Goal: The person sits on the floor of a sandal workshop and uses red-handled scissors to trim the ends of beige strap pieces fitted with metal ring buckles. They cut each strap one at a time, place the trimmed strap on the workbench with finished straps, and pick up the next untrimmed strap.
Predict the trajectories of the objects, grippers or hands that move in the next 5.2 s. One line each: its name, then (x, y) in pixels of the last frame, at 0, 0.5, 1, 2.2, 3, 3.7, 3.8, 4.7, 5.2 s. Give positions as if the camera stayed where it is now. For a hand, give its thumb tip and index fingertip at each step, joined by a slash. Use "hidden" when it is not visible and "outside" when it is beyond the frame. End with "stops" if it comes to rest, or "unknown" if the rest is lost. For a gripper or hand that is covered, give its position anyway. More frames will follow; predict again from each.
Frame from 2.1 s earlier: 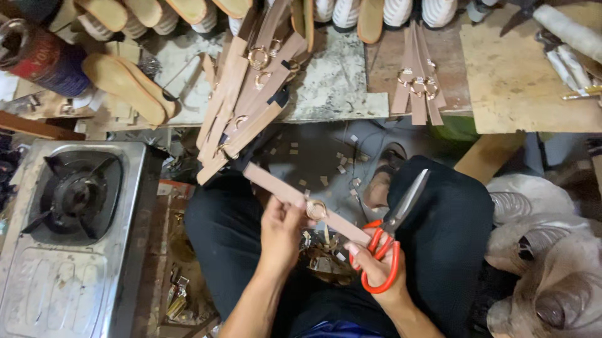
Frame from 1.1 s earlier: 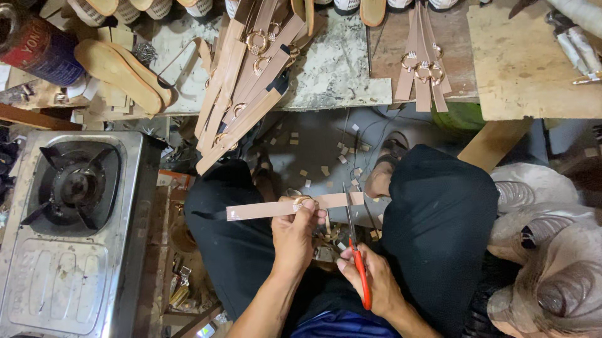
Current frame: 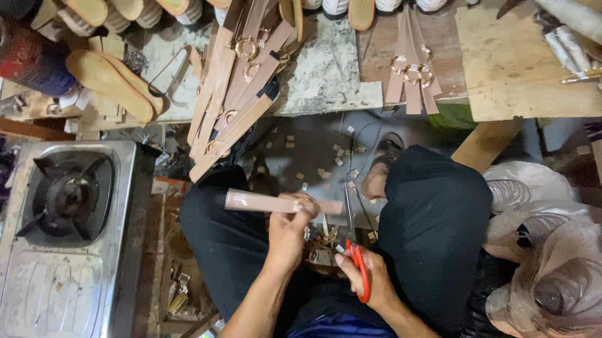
red-handled scissors: (353, 241) (361, 235) (367, 221) (383, 244) (342, 262) (347, 262) (348, 261) (366, 246) (361, 245)
beige strap with ring buckle: (299, 205) (393, 113) (429, 72) (429, 72) (429, 72) (429, 72) (429, 72) hidden hidden
beige strap with ring buckle: (222, 145) (222, 145) (222, 145) (316, 230) (297, 217) (300, 216) (299, 216) (432, 78) (434, 79)
left hand: (312, 203)/(308, 204) (426, 115)/(424, 92) (385, 115)/(379, 88) (302, 234)/(302, 231) (290, 223)/(291, 222) (296, 221)/(297, 221) (297, 221)/(298, 220) (472, 74)/(441, 39) (275, 138)/(266, 114)
right hand: (341, 259)/(343, 262) (347, 250)/(354, 252) (354, 236)/(358, 237) (352, 261)/(352, 259) (329, 285)/(337, 277) (334, 280)/(340, 282) (336, 280)/(343, 285) (353, 262)/(359, 266) (349, 263)/(356, 264)

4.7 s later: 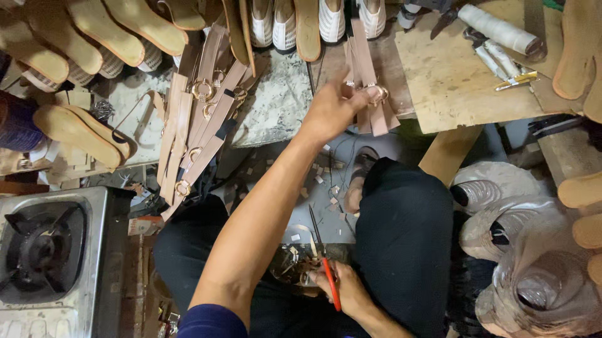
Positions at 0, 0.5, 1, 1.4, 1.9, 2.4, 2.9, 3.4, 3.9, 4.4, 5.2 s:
red-handled scissors: (325, 257) (319, 257) (300, 271) (304, 270) (315, 270) (315, 270) (309, 283) (308, 282) (311, 281) (323, 267) (319, 258)
beige strap with ring buckle: (182, 188) (182, 188) (190, 157) (220, 202) (280, 246) (279, 262) (257, 239) (274, 246) (273, 246) (303, 198) (372, 107)
left hand: (373, 94)/(349, 66) (214, 167)/(202, 147) (170, 185)/(160, 171) (177, 225)/(186, 209) (234, 290)/(243, 252) (270, 286)/(268, 280) (247, 247)/(246, 249) (267, 255)/(267, 256) (269, 253)/(269, 252) (303, 223)/(302, 212) (267, 149)/(258, 131)
right hand: (312, 274)/(320, 277) (309, 276)/(317, 276) (287, 292)/(298, 289) (295, 290)/(292, 289) (301, 300)/(308, 305) (311, 294)/(311, 306) (298, 310)/(302, 292) (295, 306)/(303, 291) (299, 301)/(307, 301) (311, 285)/(318, 286) (310, 277)/(319, 279)

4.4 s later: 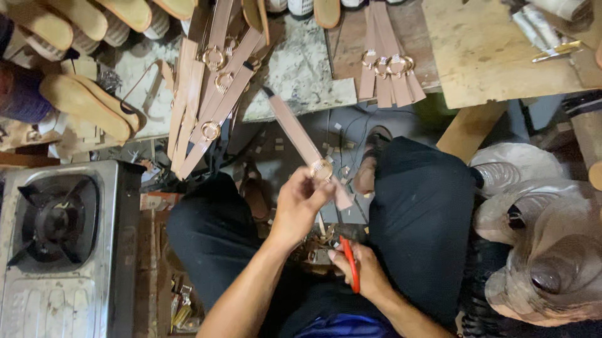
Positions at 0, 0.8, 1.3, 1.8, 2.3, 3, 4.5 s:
red-handled scissors: (342, 237) (339, 227) (328, 236) (363, 225) (317, 252) (325, 245) (343, 226)
beige strap with ring buckle: (321, 170) (396, 76) stops
beige strap with ring buckle: (210, 131) (210, 131) (214, 119) (297, 211) (272, 213) (283, 215) (373, 71)
left hand: (331, 186)/(329, 175) (296, 108)/(286, 88) (209, 126)/(204, 116) (281, 215)/(278, 206) (255, 217)/(253, 221) (270, 218)/(267, 222) (392, 73)/(368, 42)
right hand: (331, 253)/(337, 255) (330, 246)/(339, 247) (319, 256)/(329, 256) (335, 243)/(333, 246) (307, 275)/(310, 259) (313, 269)/(319, 255) (332, 243)/(340, 246)

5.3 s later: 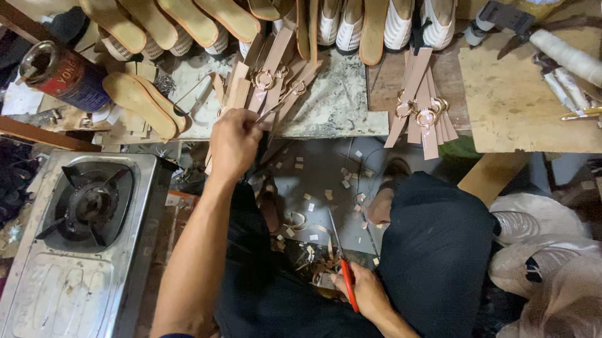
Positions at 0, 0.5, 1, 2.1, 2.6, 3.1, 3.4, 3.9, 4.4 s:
red-handled scissors: (342, 258) (349, 267) (371, 273) (346, 282) (343, 282) (345, 277) (344, 275) (350, 276) (354, 270)
beige strap with ring buckle: (254, 122) (272, 214) (296, 206) (283, 237) (293, 242) (297, 242) (297, 242) (298, 239) (360, 170)
left hand: (260, 123)/(255, 122) (301, 215)/(295, 215) (301, 242)/(304, 235) (300, 233)/(308, 234) (312, 241)/(320, 238) (315, 240)/(324, 237) (315, 240)/(322, 236) (318, 237)/(325, 234) (369, 198)/(368, 185)
right hand: (332, 276)/(344, 280) (334, 287)/(338, 279) (348, 285)/(349, 277) (332, 307)/(337, 290) (331, 302)/(339, 288) (331, 300)/(339, 290) (331, 298)/(337, 288) (336, 293)/(344, 298) (341, 285)/(348, 288)

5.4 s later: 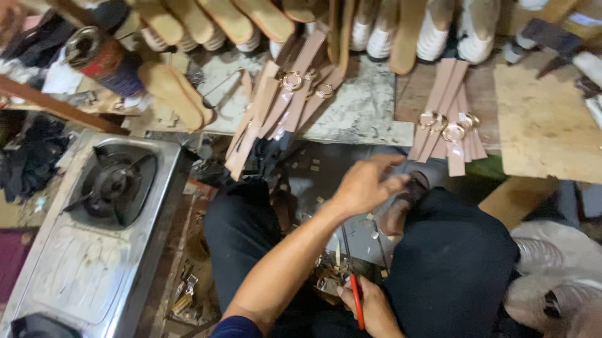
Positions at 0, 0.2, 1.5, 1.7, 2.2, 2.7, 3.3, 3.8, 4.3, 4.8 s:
red-handled scissors: (351, 270) (349, 270) (334, 277) (340, 278) (337, 295) (336, 294) (342, 298) (358, 276) (394, 264) (506, 171)
beige strap with ring buckle: (256, 124) (256, 124) (222, 146) (249, 204) (278, 256) (285, 260) (288, 260) (301, 293) (340, 236) (464, 136)
left hand: (400, 180)/(397, 158) (304, 132)/(298, 119) (224, 148)/(215, 147) (257, 211)/(251, 201) (287, 268)/(291, 254) (292, 271)/(297, 260) (295, 271)/(300, 260) (302, 319)/(312, 311) (289, 282)/(292, 270) (282, 267)/(285, 253)
right hand: (337, 287)/(347, 292) (334, 286)/(343, 291) (323, 298)/(335, 299) (323, 298)/(330, 298) (322, 315)/(330, 299) (321, 316)/(329, 302) (328, 314)/(336, 318) (343, 309)/(341, 290) (357, 274)/(358, 268) (466, 169)/(489, 164)

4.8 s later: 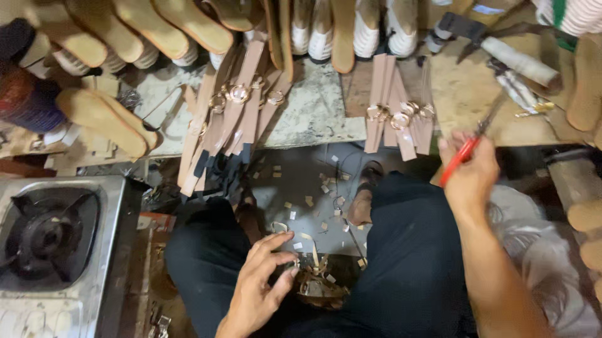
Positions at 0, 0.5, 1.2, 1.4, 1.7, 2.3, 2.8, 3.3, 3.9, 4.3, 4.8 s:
red-handled scissors: (477, 136) (399, 237) (396, 227) (397, 236) (380, 242) (372, 280) (383, 249) (357, 268) (360, 276) stops
beige strap with ring buckle: (196, 130) (206, 126) (297, 209) (310, 232) (321, 252) (337, 293) (300, 242) (303, 242) (301, 246) (309, 248) (309, 247)
left hand: (294, 273)/(294, 257) (211, 141)/(203, 132) (291, 220)/(295, 212) (310, 246)/(311, 235) (324, 264)/(327, 254) (316, 276)/(317, 286) (306, 248)/(306, 249) (308, 245)/(308, 246) (307, 247)/(306, 248) (315, 251)/(317, 253) (317, 251)/(319, 252)
right hand: (443, 141)/(461, 133) (385, 237)/(390, 225) (376, 252)/(368, 241) (369, 268)/(368, 255) (367, 270)/(358, 261) (359, 312)/(357, 298) (362, 281)/(366, 265) (348, 296)/(349, 276) (353, 307)/(353, 288) stops

